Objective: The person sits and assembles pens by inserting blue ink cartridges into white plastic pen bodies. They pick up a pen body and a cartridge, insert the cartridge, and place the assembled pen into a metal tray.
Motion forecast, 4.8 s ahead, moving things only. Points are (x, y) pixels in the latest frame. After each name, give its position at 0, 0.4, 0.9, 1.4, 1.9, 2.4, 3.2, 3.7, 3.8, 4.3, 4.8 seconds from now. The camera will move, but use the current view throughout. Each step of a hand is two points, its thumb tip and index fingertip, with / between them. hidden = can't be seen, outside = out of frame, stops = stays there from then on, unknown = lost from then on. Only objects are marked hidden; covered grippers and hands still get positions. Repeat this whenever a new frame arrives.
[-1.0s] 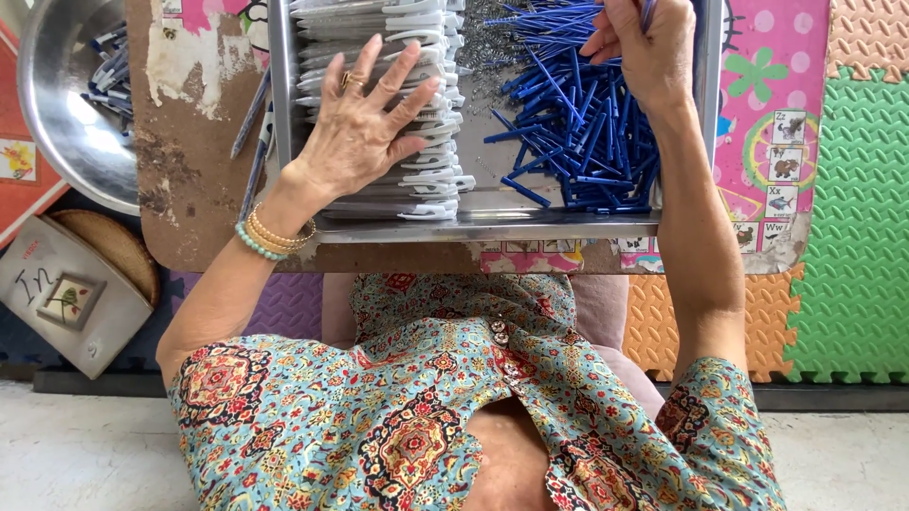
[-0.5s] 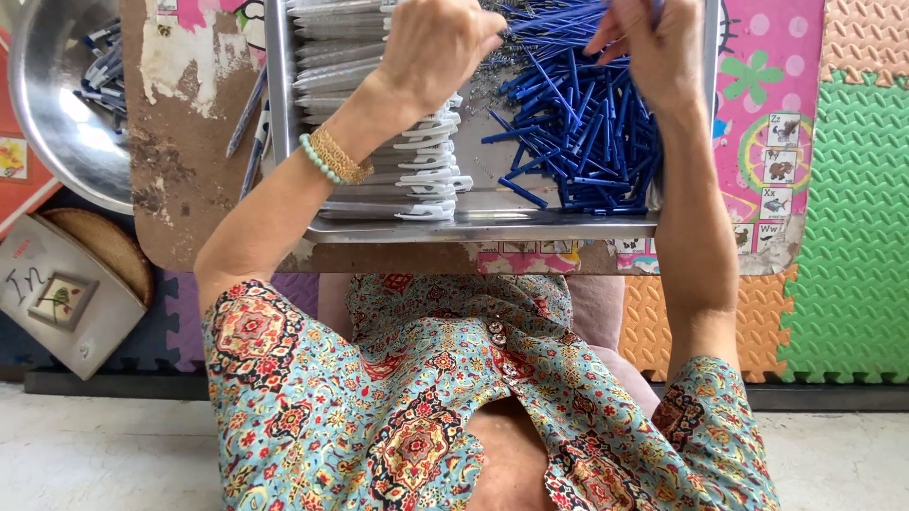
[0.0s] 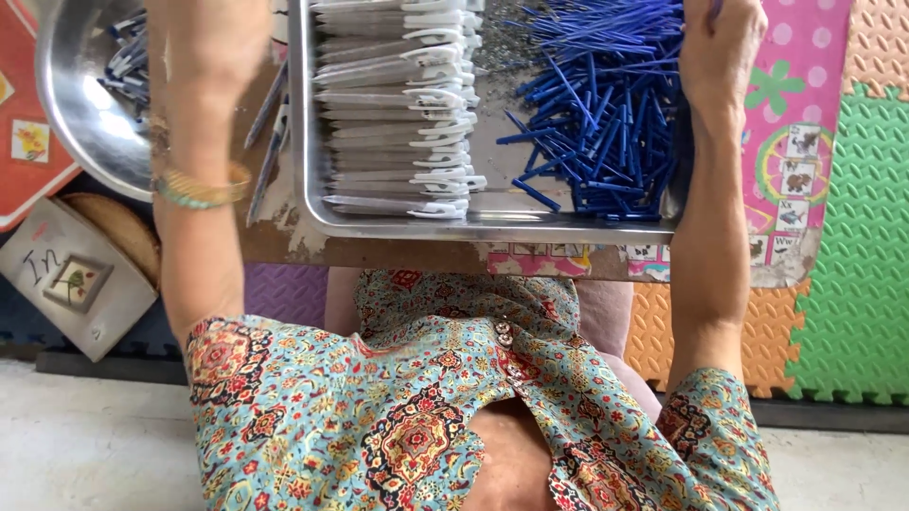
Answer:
white and blue pen: (714, 9) (715, 4) (719, 6) (685, 10) (675, 21) (668, 21) (654, 89) outside outside outside (652, 49)
white and blue pen: (266, 104) (280, 86) (261, 98) (430, 45) (513, 47) (519, 44) (519, 36) (521, 81) (522, 84) (515, 130) (506, 83)
left hand: (255, 17)/outside (288, 103)/(276, 80) (262, 95)/(262, 85) (444, 16)/(446, 1) (528, 35)/outside (538, 39)/outside (543, 37)/(554, 7) (546, 79)/(579, 31) (546, 85)/(580, 16) (534, 131)/(590, 35) (521, 91)/outside
right hand: outside/(717, 36) outside outside outside/(619, 13) (566, 2)/outside outside/(587, 2) (585, 3)/(582, 28) outside outside/(571, 5) outside (626, 70)/(622, 72)

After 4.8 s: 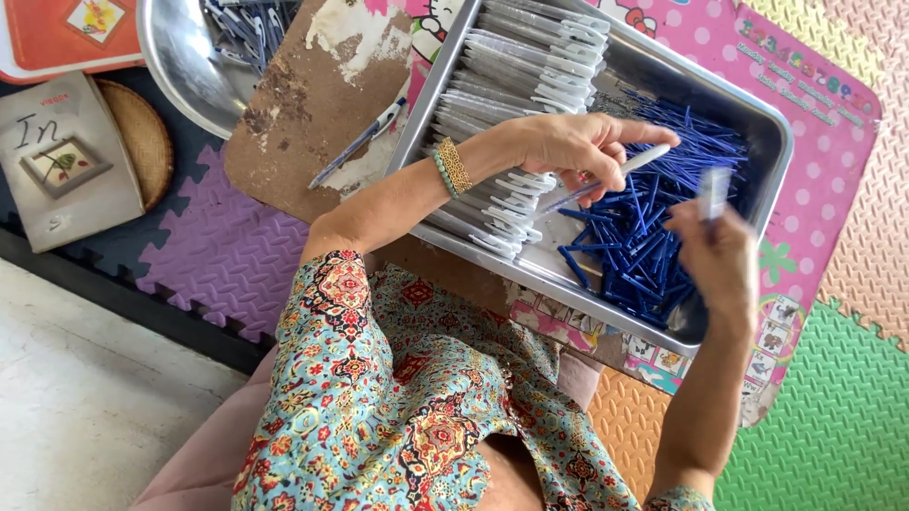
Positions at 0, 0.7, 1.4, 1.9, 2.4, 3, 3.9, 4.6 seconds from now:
white and blue pen: (713, 199) (712, 162) (744, 159) (761, 169) (741, 164) (751, 152) (734, 118) (749, 130)
white and blue pen: (608, 176) (655, 68) (640, 95) (630, 112) hidden hidden hidden hidden
white and blue pen: (358, 142) (358, 142) (358, 142) (358, 142) (358, 142) (358, 142) (507, 31) (678, 101)
left hand: (616, 187)/(675, 139) (700, 132)/(694, 124) (633, 52)/(660, 36) (632, 123)/(630, 117) unknown
right hand: (688, 206)/(682, 205) (695, 143)/(680, 152) (718, 144)/(699, 155) (742, 140)/(714, 151) (729, 142)/(724, 152) (738, 137)/(725, 144) (698, 119)/(676, 119) (725, 122)/(658, 137)

